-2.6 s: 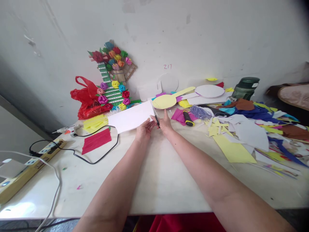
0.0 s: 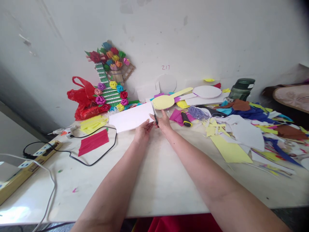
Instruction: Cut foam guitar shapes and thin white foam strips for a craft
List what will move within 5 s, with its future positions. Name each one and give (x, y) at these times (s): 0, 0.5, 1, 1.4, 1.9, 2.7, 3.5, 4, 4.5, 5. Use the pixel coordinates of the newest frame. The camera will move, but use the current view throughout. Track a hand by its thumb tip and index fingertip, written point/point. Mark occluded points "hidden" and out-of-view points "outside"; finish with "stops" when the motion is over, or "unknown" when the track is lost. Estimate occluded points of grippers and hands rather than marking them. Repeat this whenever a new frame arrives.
white foam sheet: (132, 117) (133, 117) (133, 118) (134, 118) (135, 119) (137, 118) (138, 118) (139, 118) (139, 119) (129, 122)
left hand: (149, 121)/(149, 118) (150, 121)/(149, 117) (150, 121)/(149, 118) (152, 121)/(151, 118) (152, 121)/(150, 118) (153, 121)/(149, 118) (155, 122)/(151, 117) (156, 123)/(153, 119) (155, 122)/(151, 118) (147, 118)/(149, 118)

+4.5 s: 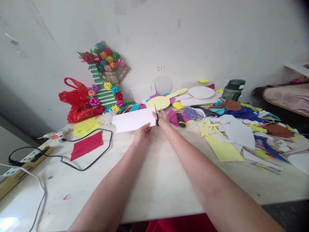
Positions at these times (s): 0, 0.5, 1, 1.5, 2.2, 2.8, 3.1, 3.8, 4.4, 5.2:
white foam sheet: (134, 121) (124, 124) (123, 126) stops
black-handled scissors: (157, 117) (156, 115) (157, 114) (167, 111) (160, 120) hidden hidden hidden hidden hidden
thin white foam strip: hidden (160, 123) (158, 124) (156, 124) (146, 113) (152, 119) (151, 118) (151, 118) (151, 122) (151, 122)
left hand: (150, 124)/(147, 120) (142, 119)/(144, 120) (155, 128)/(153, 124) (152, 131)/(149, 128) (143, 123)/(143, 121) (150, 123)/(150, 125) (150, 124)/(149, 126) (150, 123)/(149, 127) (152, 126)/(151, 128) (151, 126)/(149, 128)
right hand: (153, 112)/(157, 109) (153, 112)/(153, 114) (154, 110)/(156, 113) (164, 106)/(166, 105) (159, 121)/(158, 120) (150, 117)/(151, 119) (149, 119)/(149, 120) (148, 119)/(150, 122) (151, 116)/(152, 120) (154, 112)/(153, 117)

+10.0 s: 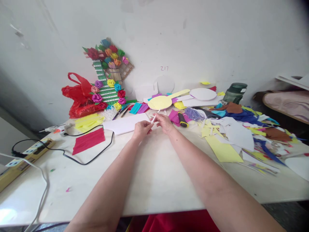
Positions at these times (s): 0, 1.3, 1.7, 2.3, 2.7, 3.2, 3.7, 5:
thin white foam strip: (153, 120) (152, 122) (153, 123) (152, 127) (151, 130) stops
left hand: (154, 124)/(152, 127) (155, 123)/(154, 126) (155, 124)/(154, 127) (150, 130)/(149, 130) (147, 130)/(147, 129) (143, 131)/(142, 127) unknown
right hand: (155, 113)/(153, 115) (153, 116)/(154, 119) (152, 117)/(154, 121) (153, 121)/(156, 122) (154, 125)/(158, 125) (154, 125)/(158, 125) (156, 121)/(158, 124) (157, 129)/(155, 129)

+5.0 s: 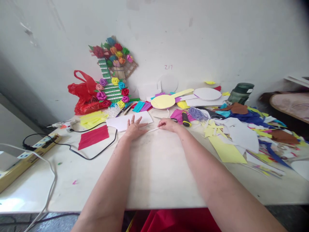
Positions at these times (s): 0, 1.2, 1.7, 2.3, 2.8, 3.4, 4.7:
thin white foam strip: (153, 130) (151, 129) (151, 129) (150, 129) (153, 128) (152, 127) (146, 117)
left hand: (147, 131)/(147, 124) (147, 130)/(146, 123) (148, 131)/(144, 122) (148, 129)/(143, 121) (146, 125)/(143, 118) (135, 121)/(135, 116) (150, 119)/(150, 122)
right hand: (160, 128)/(158, 128) (154, 126)/(158, 128) (154, 126)/(153, 126) (151, 130)/(147, 124) (160, 127)/(158, 127) (161, 127)/(160, 127) (166, 120)/(165, 118)

